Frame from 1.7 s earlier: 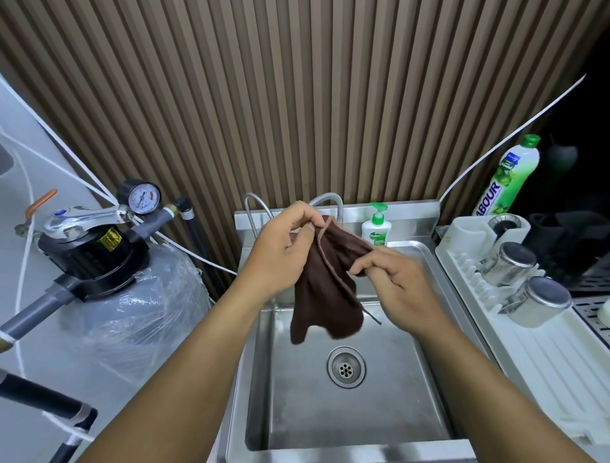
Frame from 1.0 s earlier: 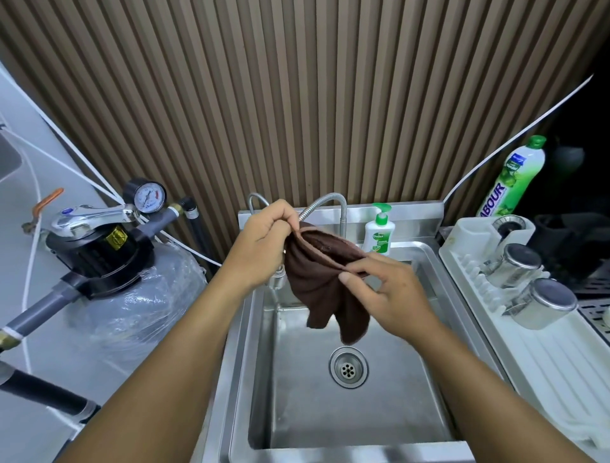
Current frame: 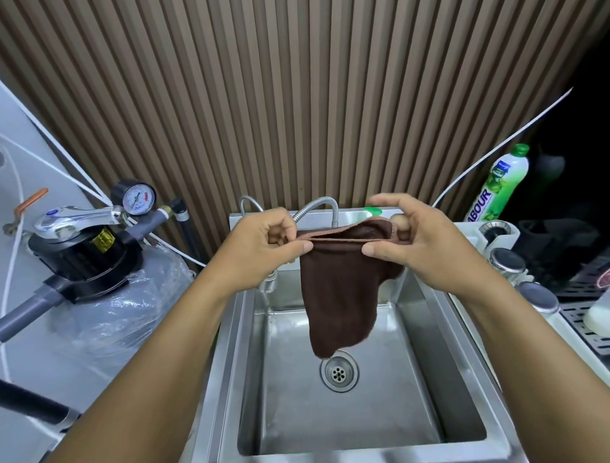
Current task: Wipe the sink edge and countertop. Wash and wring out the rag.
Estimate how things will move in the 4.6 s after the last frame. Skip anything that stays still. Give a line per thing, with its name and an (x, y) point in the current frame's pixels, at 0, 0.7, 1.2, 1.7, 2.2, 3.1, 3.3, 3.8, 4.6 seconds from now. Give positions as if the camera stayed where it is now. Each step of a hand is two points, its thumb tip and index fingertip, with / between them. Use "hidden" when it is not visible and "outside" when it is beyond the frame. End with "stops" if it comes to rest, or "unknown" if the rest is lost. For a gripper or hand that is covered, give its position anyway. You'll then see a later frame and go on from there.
brown cloth rag: (345, 284) (374, 304) (348, 302) (332, 328) (325, 321) (337, 347) (347, 352) (345, 363) (351, 362)
flexible steel faucet spout: (302, 211) (302, 211) (302, 211) (302, 211) (302, 211) (290, 223) (293, 224) (350, 251) (346, 255)
left hand: (308, 247)/(292, 243) (353, 306)/(337, 264) (331, 280)/(327, 245) (314, 294)/(314, 263) (298, 309)/(307, 285) (277, 277)/(264, 257) (283, 277)/(277, 271) (327, 293)/(342, 295) (325, 260)/(327, 265)
right hand: (362, 248)/(364, 213) (368, 214)/(360, 237) (369, 280)/(361, 259) (360, 306)/(375, 276) (350, 298)/(349, 303) (353, 345)/(340, 334) (360, 347)/(349, 337) (362, 356)/(341, 350) (366, 355)/(341, 349)

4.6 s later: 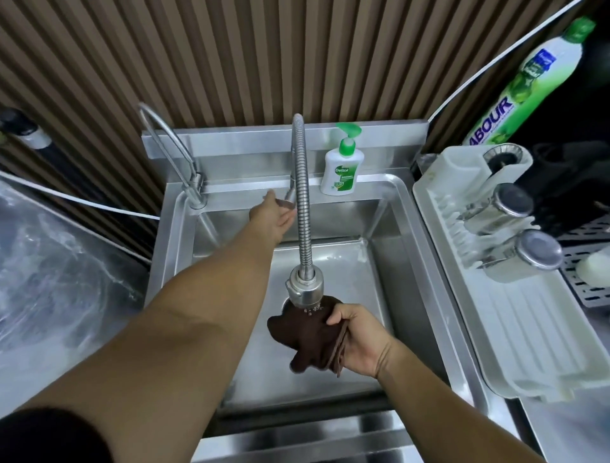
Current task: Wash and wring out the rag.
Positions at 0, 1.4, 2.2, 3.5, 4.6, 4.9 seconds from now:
left hand: (283, 198)/(287, 204) (283, 295)/(296, 301) (311, 286)/(313, 296) (310, 287)/(315, 300) (283, 301)/(297, 299) (289, 302)/(308, 301)
right hand: (327, 325)/(298, 318) (311, 293)/(300, 301) (292, 292)/(293, 302) (310, 282)/(305, 303) (318, 298)/(303, 297) (309, 289)/(290, 298)

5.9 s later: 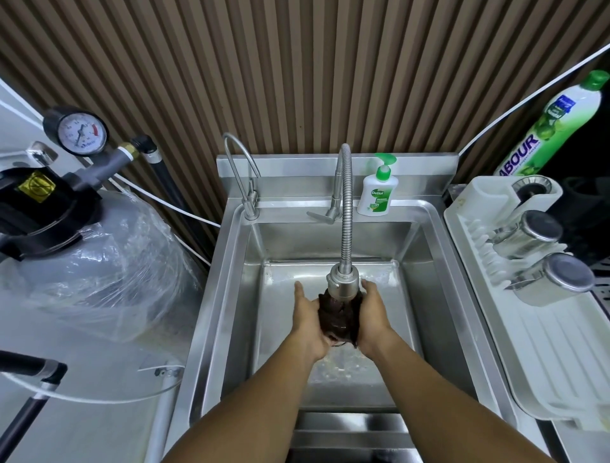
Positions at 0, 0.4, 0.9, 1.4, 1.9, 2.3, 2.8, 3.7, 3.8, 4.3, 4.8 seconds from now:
brown cloth rag: (339, 320) (341, 324) (341, 332) (340, 329) (338, 320) (338, 325) (339, 330) (340, 319) (338, 317) (341, 329) (337, 319)
left hand: (304, 282)/(346, 295) (312, 289)/(344, 305) (342, 302)/(347, 309) (343, 303)/(343, 306) (331, 302)/(338, 300) (339, 290)/(346, 307) (342, 303)/(342, 306) (340, 295)/(343, 302) (339, 289)/(344, 300) (345, 301)/(346, 307) (325, 281)/(344, 301)
right hand: (357, 282)/(331, 293) (353, 300)/(336, 300) (339, 300)/(341, 308) (337, 301)/(341, 304) (349, 298)/(338, 298) (339, 295)/(338, 307) (337, 307)/(344, 309) (345, 298)/(336, 295) (339, 292)/(335, 294) (339, 304)/(346, 307) (328, 291)/(329, 302)

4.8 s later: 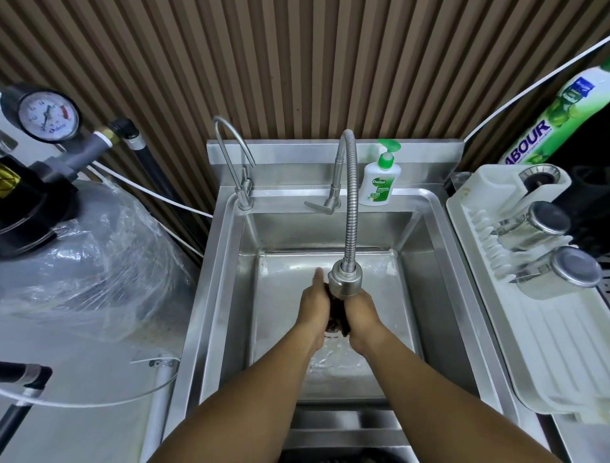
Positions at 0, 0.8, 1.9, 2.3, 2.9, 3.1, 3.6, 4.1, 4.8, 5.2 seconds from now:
brown cloth rag: (337, 315) (338, 312) (316, 318) (322, 335) (337, 342) (349, 351) (345, 360) (328, 348) (327, 346) (321, 339)
left hand: (325, 276)/(344, 297) (325, 213)/(326, 208) (307, 334)/(315, 321) (312, 352)/(313, 331) (315, 353)/(319, 341) (327, 348)/(333, 332) (333, 356)/(325, 343) (323, 358)/(320, 349) (319, 350)/(320, 352) (311, 344)/(312, 322)
right hand: (328, 287)/(328, 298) (342, 304)/(337, 290) (318, 337)/(318, 324) (326, 358)/(332, 352) (359, 347)/(350, 344) (351, 338)/(335, 340) (332, 389)/(327, 369) (333, 355)/(332, 346) (339, 343)/(334, 337) (321, 364)/(323, 350)

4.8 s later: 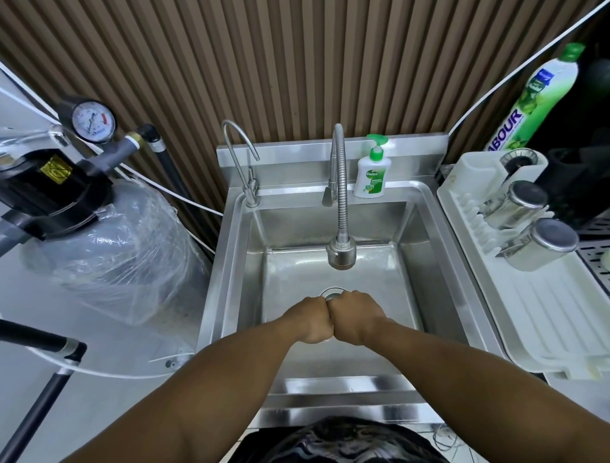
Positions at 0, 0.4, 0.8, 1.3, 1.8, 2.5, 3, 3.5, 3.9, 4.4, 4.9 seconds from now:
brown cloth rag: (331, 320) (325, 314) (324, 318) (334, 317) (329, 309) (321, 319) (330, 315) (324, 311) (308, 311) (298, 314) (300, 309)
left hand: (323, 323)/(324, 324) (316, 318)/(316, 299) (311, 317)/(312, 305) (324, 324)/(327, 327) (325, 319)/(320, 308) (308, 315)/(308, 308) (317, 333)/(317, 329) (321, 320)/(318, 304) (295, 306)/(297, 297) (308, 324)/(315, 305) (303, 295)/(292, 298)
right hand: (341, 317)/(337, 312) (325, 335)/(327, 324) (313, 354)/(324, 336) (354, 331)/(346, 318) (336, 321)/(333, 306) (306, 356)/(322, 340) (339, 326)/(340, 317) (332, 325)/(334, 322) (311, 324)/(318, 313) (304, 285)/(299, 314) (318, 311)/(310, 304)

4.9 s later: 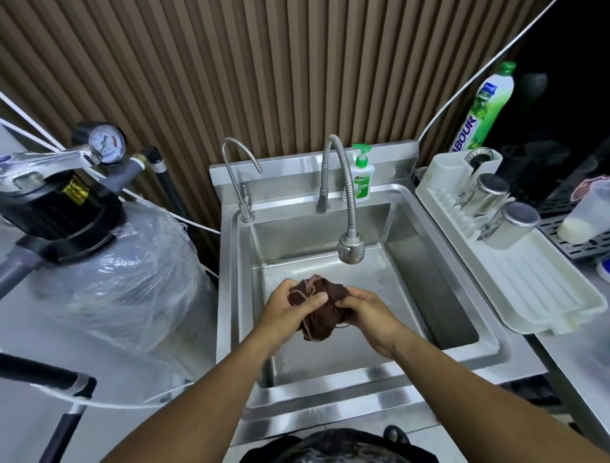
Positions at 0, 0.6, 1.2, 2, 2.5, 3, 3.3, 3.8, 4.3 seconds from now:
brown cloth rag: (319, 306) (360, 299) (365, 293) (363, 275) (368, 259) (374, 256) (387, 268) (430, 282) (537, 280)
left hand: (323, 291)/(310, 298) (344, 285)/(341, 292) (345, 309)/(346, 299) (314, 261)/(325, 266) (356, 271)/(343, 250) (344, 254)/(351, 250) (364, 250)/(370, 242) (399, 269)/(408, 253) (517, 280)/(507, 250)
right hand: (337, 306)/(325, 302) (371, 279)/(364, 283) (377, 277)/(374, 254) (385, 254)/(383, 240) (384, 228)/(382, 228) (401, 218)/(396, 219) (420, 219)/(413, 224) (456, 260)/(453, 250) (569, 276)/(551, 249)

